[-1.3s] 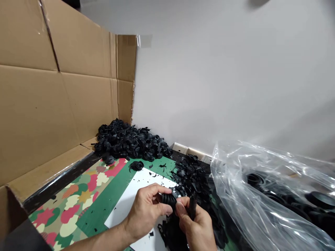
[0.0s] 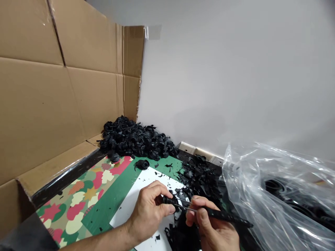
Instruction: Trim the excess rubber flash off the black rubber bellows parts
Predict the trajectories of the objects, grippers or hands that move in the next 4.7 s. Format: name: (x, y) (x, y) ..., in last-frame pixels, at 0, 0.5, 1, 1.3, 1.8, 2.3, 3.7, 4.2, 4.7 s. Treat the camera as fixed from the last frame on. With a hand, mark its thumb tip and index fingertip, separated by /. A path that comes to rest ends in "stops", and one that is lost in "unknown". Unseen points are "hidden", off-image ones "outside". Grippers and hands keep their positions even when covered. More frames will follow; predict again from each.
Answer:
black-handled trimming tool: (214, 213) (210, 211) (233, 214) (219, 214) (207, 214) (245, 225) (196, 209) (199, 209) (196, 212)
black rubber bellows: (168, 202) (168, 202) (171, 206) (169, 203) (168, 206) (170, 213) (175, 202) (176, 199) (175, 203)
left hand: (173, 207)/(174, 201) (174, 211)/(175, 204) (175, 215)/(176, 205) (173, 212)/(173, 202) (173, 214)/(176, 206) (173, 221)/(175, 215) (181, 217)/(182, 195) (181, 214)/(177, 189) (184, 222)/(179, 198)
right hand: (199, 207)/(195, 203) (196, 204)/(193, 202) (211, 202)/(210, 200) (205, 207)/(200, 203) (190, 208)/(189, 206) (210, 206)/(211, 204) (185, 200)/(183, 207) (185, 204)/(183, 207) (181, 205)/(177, 210)

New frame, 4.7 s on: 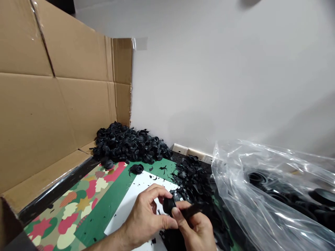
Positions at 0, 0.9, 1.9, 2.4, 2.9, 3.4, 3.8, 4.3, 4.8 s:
black-handled trimming tool: (188, 213) (189, 212) (200, 213) (217, 223) (216, 215) (205, 218) (202, 232) (215, 211) (182, 201)
black rubber bellows: (169, 206) (166, 202) (164, 206) (166, 216) (165, 208) (164, 208) (164, 211) (164, 209) (163, 204)
left hand: (178, 224)/(172, 200) (169, 209)/(167, 196) (170, 214)/(168, 205) (173, 221)/(170, 215) (171, 217)/(168, 209) (171, 216)/(167, 208) (172, 220)/(169, 213) (170, 218)/(168, 210) (172, 214)/(169, 201)
right hand: (174, 206)/(171, 212) (175, 206)/(174, 214) (183, 208)/(183, 206) (192, 207)/(190, 206) (201, 209)/(192, 208) (187, 214)/(182, 210) (181, 217)/(177, 217) (198, 204)/(194, 207) (175, 205)/(173, 210)

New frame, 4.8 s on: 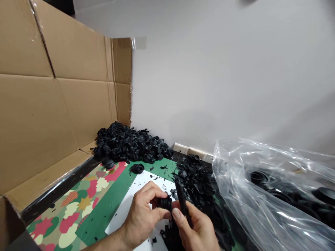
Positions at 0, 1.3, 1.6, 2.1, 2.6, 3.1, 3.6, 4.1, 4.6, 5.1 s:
black-handled trimming tool: (182, 200) hidden (183, 198) (188, 197) (185, 197) outside outside (317, 224) (231, 203) (219, 205)
black rubber bellows: (164, 204) (171, 201) (169, 198) (171, 203) (167, 204) (284, 202) outside hidden hidden hidden
black rubber bellows: hidden hidden hidden hidden hidden hidden hidden (188, 223) (180, 204) (171, 202)
left hand: (172, 213)/(169, 200) (168, 211)/(172, 190) (169, 209)/(171, 191) (173, 205)/(171, 195) (167, 206)/(169, 196) (171, 199)/(171, 186) (174, 197)/(173, 192) (183, 220)/(189, 225) (176, 200)/(174, 201) (171, 187)/(161, 197)

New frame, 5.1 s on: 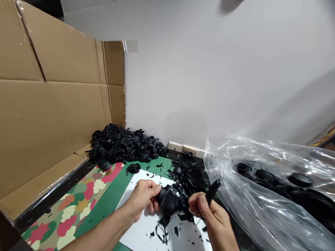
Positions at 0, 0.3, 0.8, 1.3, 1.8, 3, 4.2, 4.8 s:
black-handled trimming tool: (209, 196) (206, 199) (202, 199) (206, 206) (200, 209) (204, 212) (179, 203) (183, 201)
black rubber bellows: (166, 198) (166, 200) (172, 204) (170, 196) (169, 196) (172, 202) (167, 194) (166, 203)
left hand: (166, 184)/(158, 194) (167, 184)/(158, 195) (171, 193)/(166, 201) (170, 191)/(167, 196) (170, 195)/(164, 202) (174, 200)/(163, 207) (171, 192)/(169, 198) (172, 211)/(172, 197)
right hand: (200, 193)/(191, 206) (192, 195)/(189, 203) (186, 197)/(184, 197) (188, 194)/(186, 196) (181, 199)/(179, 200) (184, 203)/(181, 202) (174, 201)/(173, 197) (175, 201)/(176, 208)

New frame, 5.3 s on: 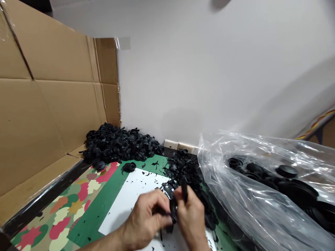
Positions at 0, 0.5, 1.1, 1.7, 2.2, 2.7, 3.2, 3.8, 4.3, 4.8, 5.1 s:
black-handled trimming tool: (185, 191) (191, 194) (189, 198) (174, 200) (176, 198) (180, 194) (194, 192) (188, 195) (192, 197) (186, 198) (185, 199)
black rubber bellows: (169, 208) (165, 199) (154, 193) (157, 198) (158, 198) (166, 205) (158, 194) (158, 189) (159, 192) (160, 195) (161, 197)
left hand: (174, 218)/(169, 220) (172, 210)/(167, 194) (154, 180)/(152, 178) (155, 176)/(155, 196) (166, 208)/(168, 194) (168, 211)/(171, 220) (165, 202)/(161, 187) (156, 187)/(163, 181) (160, 194)/(164, 184) (160, 193)/(165, 187) (165, 203)/(164, 188)
right hand: (181, 188)/(180, 197) (181, 190)/(179, 193) (177, 192)/(176, 192) (165, 199)/(162, 195) (166, 198)/(163, 196) (173, 189)/(172, 198) (182, 187)/(183, 198) (179, 192)/(177, 192) (177, 190)/(175, 198) (171, 193)/(169, 202) (169, 195)/(169, 204)

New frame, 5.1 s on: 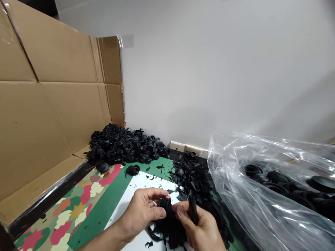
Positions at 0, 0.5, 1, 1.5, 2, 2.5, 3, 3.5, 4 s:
black-handled trimming tool: (193, 210) (188, 211) (191, 208) (191, 206) (204, 202) (196, 207) (198, 212) (211, 221) (208, 208)
black rubber bellows: (165, 206) (165, 210) (167, 208) (167, 209) (160, 207) (162, 210) (162, 211) (162, 217) (161, 212)
left hand: (170, 214)/(169, 196) (170, 222)/(175, 204) (166, 214)/(168, 201) (164, 213)/(167, 201) (160, 210)/(164, 205) (163, 217)/(166, 210) (163, 219)/(167, 214) (165, 222)/(168, 219) (165, 219)/(165, 211)
right hand: (175, 204)/(175, 214) (169, 205)/(171, 217) (172, 207)/(179, 219) (171, 206)/(179, 220) (193, 197)/(186, 196) (184, 204)/(186, 203) (179, 209)/(181, 207) (184, 208)/(185, 210) (194, 203)/(193, 206)

